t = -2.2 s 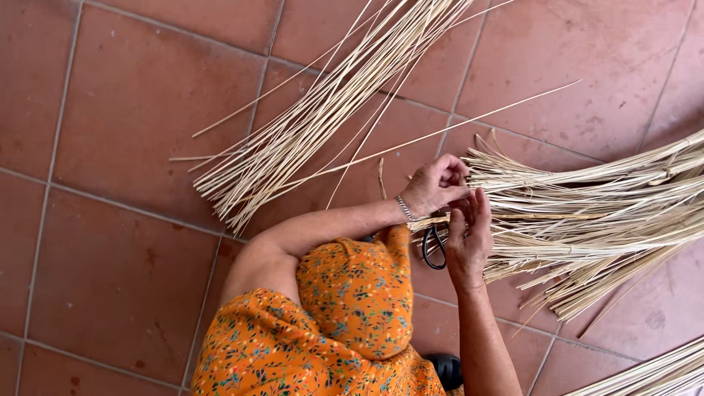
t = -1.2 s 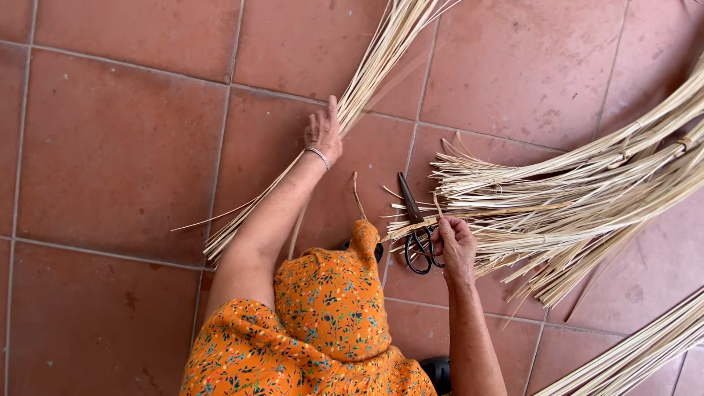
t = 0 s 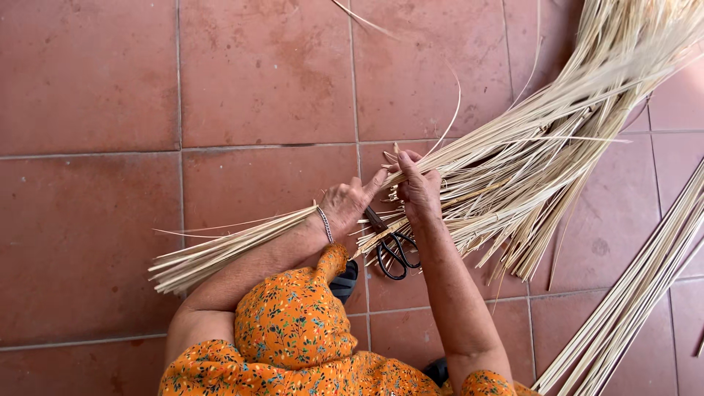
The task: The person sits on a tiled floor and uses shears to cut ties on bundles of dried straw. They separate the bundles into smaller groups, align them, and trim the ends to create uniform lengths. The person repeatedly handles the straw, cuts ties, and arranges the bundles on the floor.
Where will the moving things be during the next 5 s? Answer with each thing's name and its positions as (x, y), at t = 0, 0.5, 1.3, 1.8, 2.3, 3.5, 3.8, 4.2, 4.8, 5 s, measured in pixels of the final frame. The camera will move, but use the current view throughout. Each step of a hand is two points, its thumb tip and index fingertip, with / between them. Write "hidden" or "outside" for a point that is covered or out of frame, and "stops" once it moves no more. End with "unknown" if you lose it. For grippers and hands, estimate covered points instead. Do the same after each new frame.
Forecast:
wide flared straw bundle: (424, 165) (487, 62) (502, 52) (439, 177) (407, 189) (388, 177) (389, 180) stops
short straw tie: (397, 154) hidden hidden hidden hidden (383, 188) stops
left hand: (356, 191)/(379, 164) (419, 117)/(406, 114) (393, 112)/(385, 104) (297, 186)/(273, 176) (387, 210)/(388, 173) (377, 174)/(378, 173) (380, 177)/(378, 171) (384, 185)/(385, 178) (382, 182)/(377, 175) (379, 188)/(379, 178)

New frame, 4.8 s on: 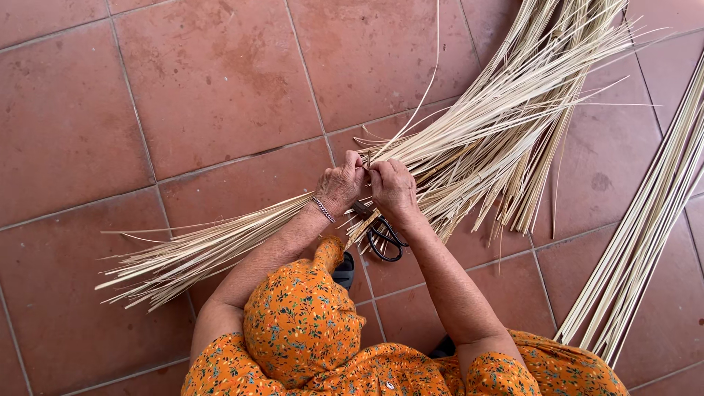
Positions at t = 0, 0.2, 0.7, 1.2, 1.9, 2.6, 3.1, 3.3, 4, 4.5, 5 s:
wide flared straw bundle: (368, 165) (368, 165) (368, 166) (354, 165) (370, 176) (392, 184) (215, 59) outside (301, 12) outside outside
short straw tie: (366, 164) (366, 168) (367, 170) (352, 168) (356, 180) (391, 185) hidden hidden hidden outside outside
curved forked straw bundle: hidden hidden hidden hidden hidden hidden hidden hidden (482, 124) (482, 124) (496, 105)
left hand: (363, 167)/(356, 161) (361, 174)/(358, 164) (361, 177)/(361, 169) (339, 159)/(335, 160) (327, 220)/(315, 168) (181, 282)/(178, 278) (221, 219)/(216, 224) (255, 105)/(234, 100) (273, 75)/(253, 52) (369, 143)/(368, 130) (444, 169)/(417, 126)
right hand: (371, 171)/(372, 170) (373, 170)/(371, 177) (372, 168)/(368, 173) (366, 174)/(370, 183) (383, 159)/(377, 159) (502, 103)/(500, 93) outside (471, 59)/(459, 53) (516, 192)/(514, 192) (516, 194)/(533, 189) (493, 154)/(510, 151)

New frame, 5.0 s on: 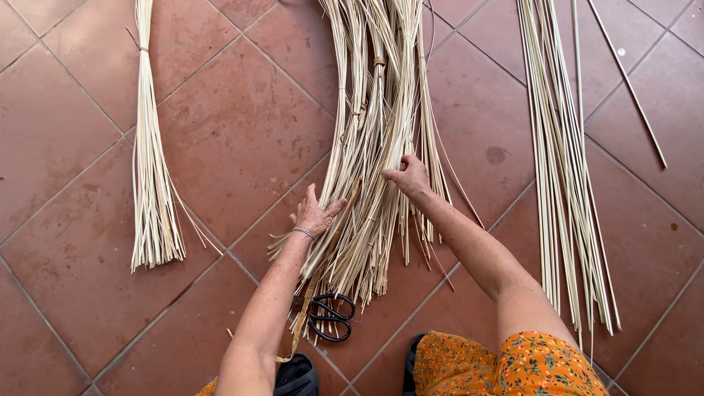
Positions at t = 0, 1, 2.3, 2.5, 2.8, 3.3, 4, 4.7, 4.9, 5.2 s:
curved forked straw bundle: (338, 143) (222, 159) stops
medium tied straw bundle: hidden (426, 123) (441, 129) (441, 126) (433, 120) (444, 122) (358, 157) (346, 149) (348, 161) (352, 183)
slim tied straw bundle: hidden hidden (417, 111) (417, 111) (417, 111) (417, 111) (418, 129) (452, 106) (444, 132) (391, 192)
straight tied straw bundle: hidden (373, 155) (342, 142) (333, 142) (337, 137) (338, 121) stops
thick straw bundle with brown tie: (372, 132) (290, 123) (284, 138) stops
left hand: (350, 204)/(313, 179) (270, 206)/(255, 199) (391, 208)/(386, 179) (360, 199)/(351, 170) (366, 195)/(355, 178) (411, 146)/(393, 136) (366, 186)/(360, 187) (354, 188)/(355, 194) (363, 187)/(364, 189) (368, 198)/(370, 200)
right hand: (380, 171)/(395, 158) (418, 174)/(443, 156) (436, 166)/(453, 152) (428, 160)/(463, 149) (428, 162)/(445, 165) (434, 153)/(440, 148) (414, 196)/(422, 196) (454, 154)/(452, 152) (437, 188)/(434, 185) (392, 254)/(390, 253)

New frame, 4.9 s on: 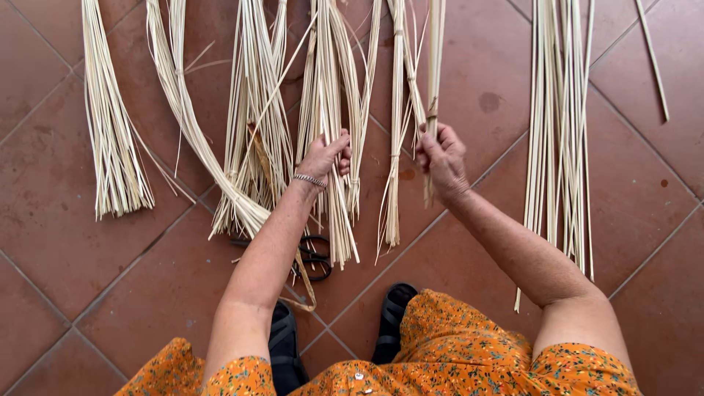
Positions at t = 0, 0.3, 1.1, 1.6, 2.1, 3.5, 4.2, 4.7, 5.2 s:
medium tied straw bundle: (329, 105) (331, 136) (321, 129) (311, 135) (346, 130) outside outside outside outside
slim tied straw bundle: (435, 72) (373, 141) (388, 110) (366, 107) (369, 124) outside outside (3, 85) (3, 72)
left hand: (345, 135)/(346, 137) (350, 147)/(353, 149) (343, 158)/(339, 152) (320, 149)/(320, 145) (342, 132)/(342, 132) (28, 56)/(18, 46) (10, 45)/(23, 53) (94, 134)/(92, 133) (220, 151)/(213, 173)
right hand: (423, 138)/(421, 134) (374, 207)/(372, 206) (381, 175)/(380, 179) (364, 173)/(352, 180) (359, 188)/(347, 190) (362, 174)/(361, 173) (354, 207)/(356, 206) (345, 222)/(350, 221) (329, 201)/(345, 175)

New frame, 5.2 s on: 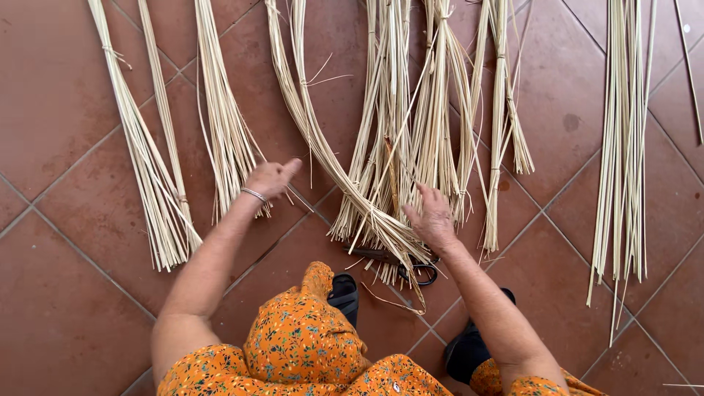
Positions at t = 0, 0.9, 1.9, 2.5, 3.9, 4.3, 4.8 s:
curved forked straw bundle: (308, 121) (299, 97) (280, 93) (286, 97) stops
straight tied straw bundle: (438, 105) (438, 105) (442, 112) (482, 100) (530, 68) (463, 118) (466, 127)
single straw strand: hidden (386, 106) (386, 106) hidden (411, 161) (391, 175) (407, 128)
left hand: (298, 158)/(283, 179) (314, 141)/(283, 124) (307, 165)/(270, 151) (446, 123)/(426, 93) (385, 195)/(385, 202) (356, 206)/(354, 211) (347, 210)/(347, 208)
right hand: (404, 208)/(420, 184) (363, 246)/(370, 234) (433, 140)/(436, 144) (449, 145)/(449, 138) (568, 28)/(545, 18) (434, 134)/(427, 130) (434, 148)/(418, 147)

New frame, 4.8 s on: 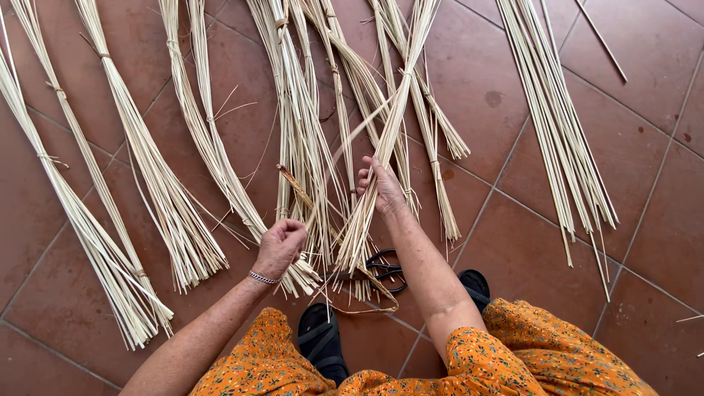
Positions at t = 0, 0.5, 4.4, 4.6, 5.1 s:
straight tied straw bundle: (393, 126) (386, 131) (532, 110) (524, 112) (435, 143)
single straw strand: (347, 143) (349, 198) (516, 112) (480, 146) (420, 189)
left hand: (306, 235)/(307, 233) (326, 233)/(325, 238) (540, 113)/(531, 122) (526, 124)/(516, 128) (437, 184)/(436, 189)
right hand: (376, 154)/(364, 157) (378, 161)/(359, 165) (576, 93)/(580, 90) (530, 122)/(534, 114) (440, 162)/(441, 168)

